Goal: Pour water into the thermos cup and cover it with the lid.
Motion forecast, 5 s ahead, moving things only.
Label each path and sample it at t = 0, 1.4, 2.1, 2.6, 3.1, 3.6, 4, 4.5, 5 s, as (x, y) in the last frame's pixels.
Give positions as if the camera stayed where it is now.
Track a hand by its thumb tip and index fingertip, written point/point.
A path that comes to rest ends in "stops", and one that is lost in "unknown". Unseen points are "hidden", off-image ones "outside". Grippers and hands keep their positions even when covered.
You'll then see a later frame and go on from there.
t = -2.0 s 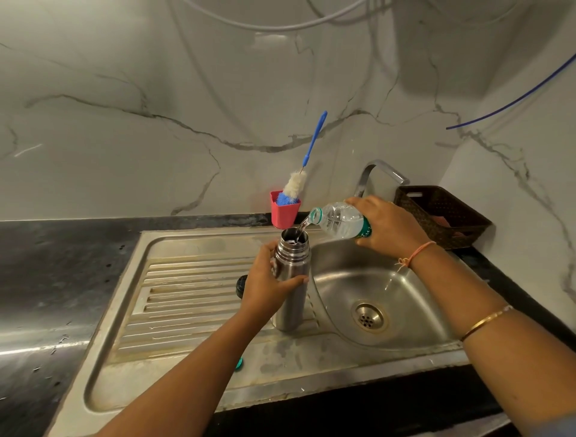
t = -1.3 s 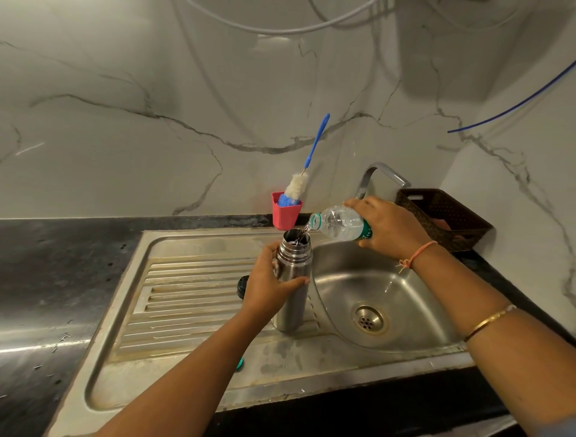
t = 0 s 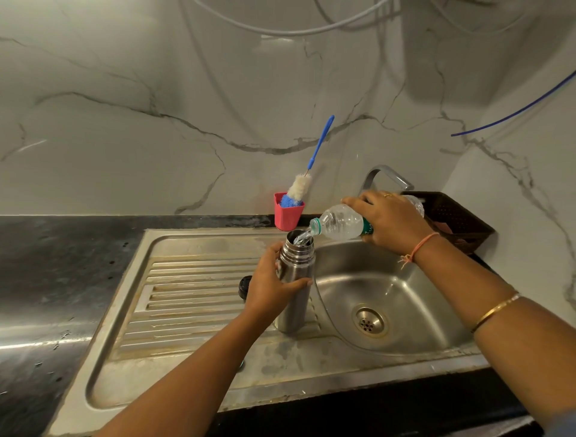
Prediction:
clear plastic water bottle with green label: (367, 218) (367, 217) (368, 214) (368, 210) (366, 207) (362, 195) (334, 172) (310, 185) (319, 189)
right hand: (359, 235)/(345, 197) (359, 236)/(343, 198) (360, 229)/(343, 195) (369, 233)/(349, 197) (370, 225)/(344, 194) (370, 212)/(337, 189) (345, 192)/(307, 186) (324, 206)/(274, 207) (323, 213)/(277, 207)

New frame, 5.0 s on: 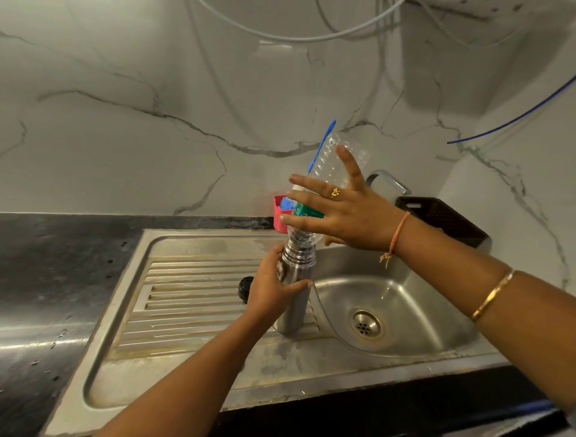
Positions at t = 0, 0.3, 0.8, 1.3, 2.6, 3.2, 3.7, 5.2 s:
clear plastic water bottle with green label: (322, 191) (318, 181) (357, 185) (357, 242) (238, 336) (188, 321) (196, 317) (169, 283)
teal bottle cap: hidden hidden hidden (242, 365) (180, 300) (145, 277) (155, 268) (143, 228)
left hand: (314, 279)/(291, 242) (314, 280)/(290, 242) (313, 280)/(290, 241) (311, 281)/(281, 242) (181, 287)/(193, 283) (161, 269)/(165, 263) (165, 270)/(176, 261) (159, 235)/(165, 219)
right hand: (325, 214)/(281, 208) (323, 198)/(297, 208) (353, 210)/(319, 195) (330, 252)/(343, 212) (211, 346)/(238, 301) (157, 332)/(195, 283) (169, 311)/(201, 270) (150, 291)/(177, 243)

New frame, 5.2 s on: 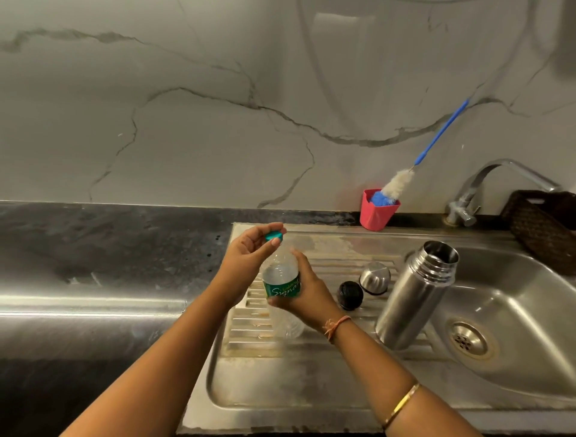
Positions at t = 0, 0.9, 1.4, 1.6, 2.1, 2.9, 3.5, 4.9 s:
clear plastic water bottle with green label: (283, 289) (279, 217) stops
teal bottle cap: (274, 237) (279, 183) stops
steel thermos body: (416, 299) (416, 299) (416, 299) (416, 299) (416, 299) (416, 299) (426, 308) (413, 304)
black thermos stopper: (350, 296) (350, 296) (350, 296) (350, 296) (350, 296) (362, 272) (448, 241) (442, 255)
left hand: (277, 240)/(282, 223) (278, 310)/(257, 276) (279, 309)/(258, 275) (280, 308)/(257, 276) (334, 321)/(324, 287) (375, 284)/(357, 259) (459, 260)/(440, 221) (435, 303)/(419, 263)
right hand: (266, 297)/(286, 247) (267, 223)/(289, 211) (276, 231)/(309, 212) (278, 271)/(293, 245) (348, 328)/(345, 327) (417, 321)/(440, 292) (422, 295)/(443, 257) (440, 271)/(444, 222)

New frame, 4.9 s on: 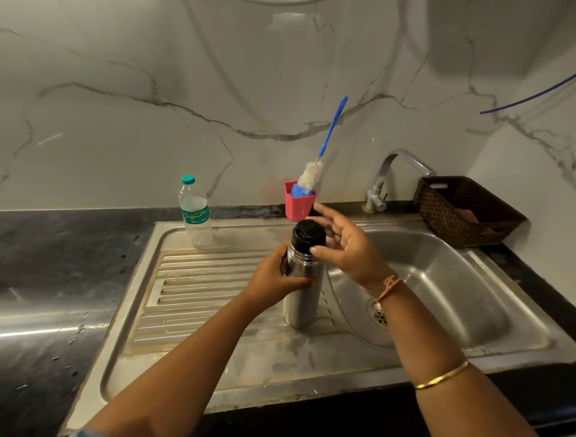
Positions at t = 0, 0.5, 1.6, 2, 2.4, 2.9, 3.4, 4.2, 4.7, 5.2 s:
black thermos stopper: (309, 236) (310, 236) (308, 238) (309, 237) (306, 240) (294, 242) (292, 244) (296, 239) hidden hidden
steel thermos cup lid: (289, 265) (289, 265) (289, 265) (289, 265) (289, 265) (289, 265) (289, 261) (339, 225) (303, 243) (304, 243)
right hand: (306, 251)/(314, 207) (299, 246)/(318, 201) (306, 253)/(296, 220) (297, 246)/(302, 216) (305, 254)/(299, 220) (314, 248)/(314, 231) (287, 273)/(282, 251) (340, 231)/(336, 198) (299, 253)/(283, 212) (298, 262)/(289, 213)

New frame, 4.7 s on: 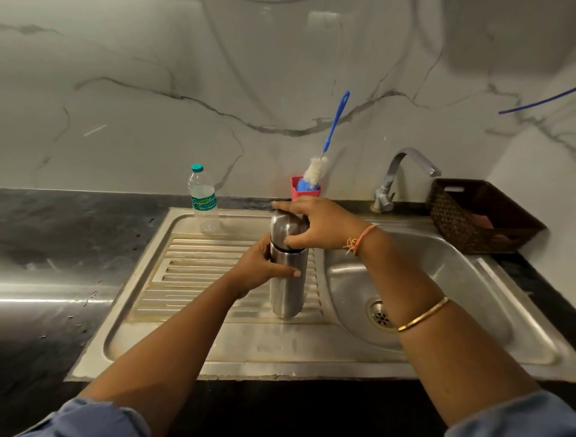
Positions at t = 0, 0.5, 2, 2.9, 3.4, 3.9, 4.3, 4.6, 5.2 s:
steel thermos body: (288, 278) (287, 278) (287, 279) (292, 272) (294, 273) (293, 273) (293, 274) (293, 274) (291, 266)
steel thermos cup lid: (289, 230) (286, 229) (285, 229) (293, 224) (295, 225) (294, 224) (294, 223) (295, 222) (291, 214)
left hand: (300, 274)/(295, 237) (300, 273)/(292, 238) (299, 273)/(293, 239) (307, 266)/(295, 235) (310, 267)/(296, 234) (312, 263)/(292, 231) (308, 258)/(288, 229) (307, 256)/(289, 231) (307, 253)/(291, 223)
right hand: (282, 238)/(273, 200) (281, 246)/(278, 201) (275, 243)/(281, 203) (289, 248)/(297, 194) (305, 243)/(280, 203) (272, 224)/(292, 205) (293, 243)/(290, 203) (289, 240)/(296, 202) (312, 250)/(309, 217)

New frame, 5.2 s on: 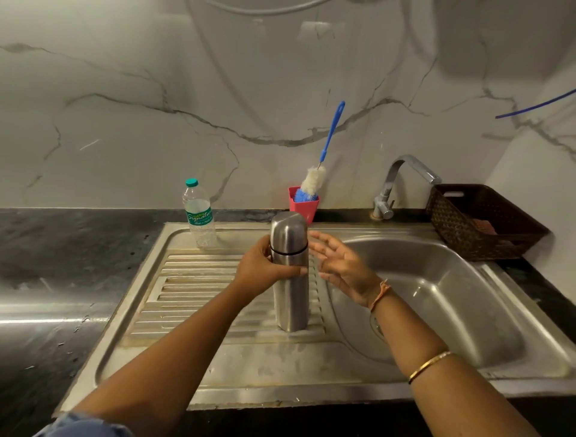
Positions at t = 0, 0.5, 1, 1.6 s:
steel thermos body: (291, 284) (285, 236) (275, 203) (271, 204)
steel thermos cup lid: (289, 232) (283, 172) (281, 139) (271, 159)
left hand: (307, 270)/(289, 238) (288, 216)/(291, 189) (289, 227)/(259, 198) (272, 225)/(268, 199)
right hand: (312, 266)/(308, 231) (276, 238)/(276, 210) (254, 187)/(283, 175) (264, 213)/(273, 187)

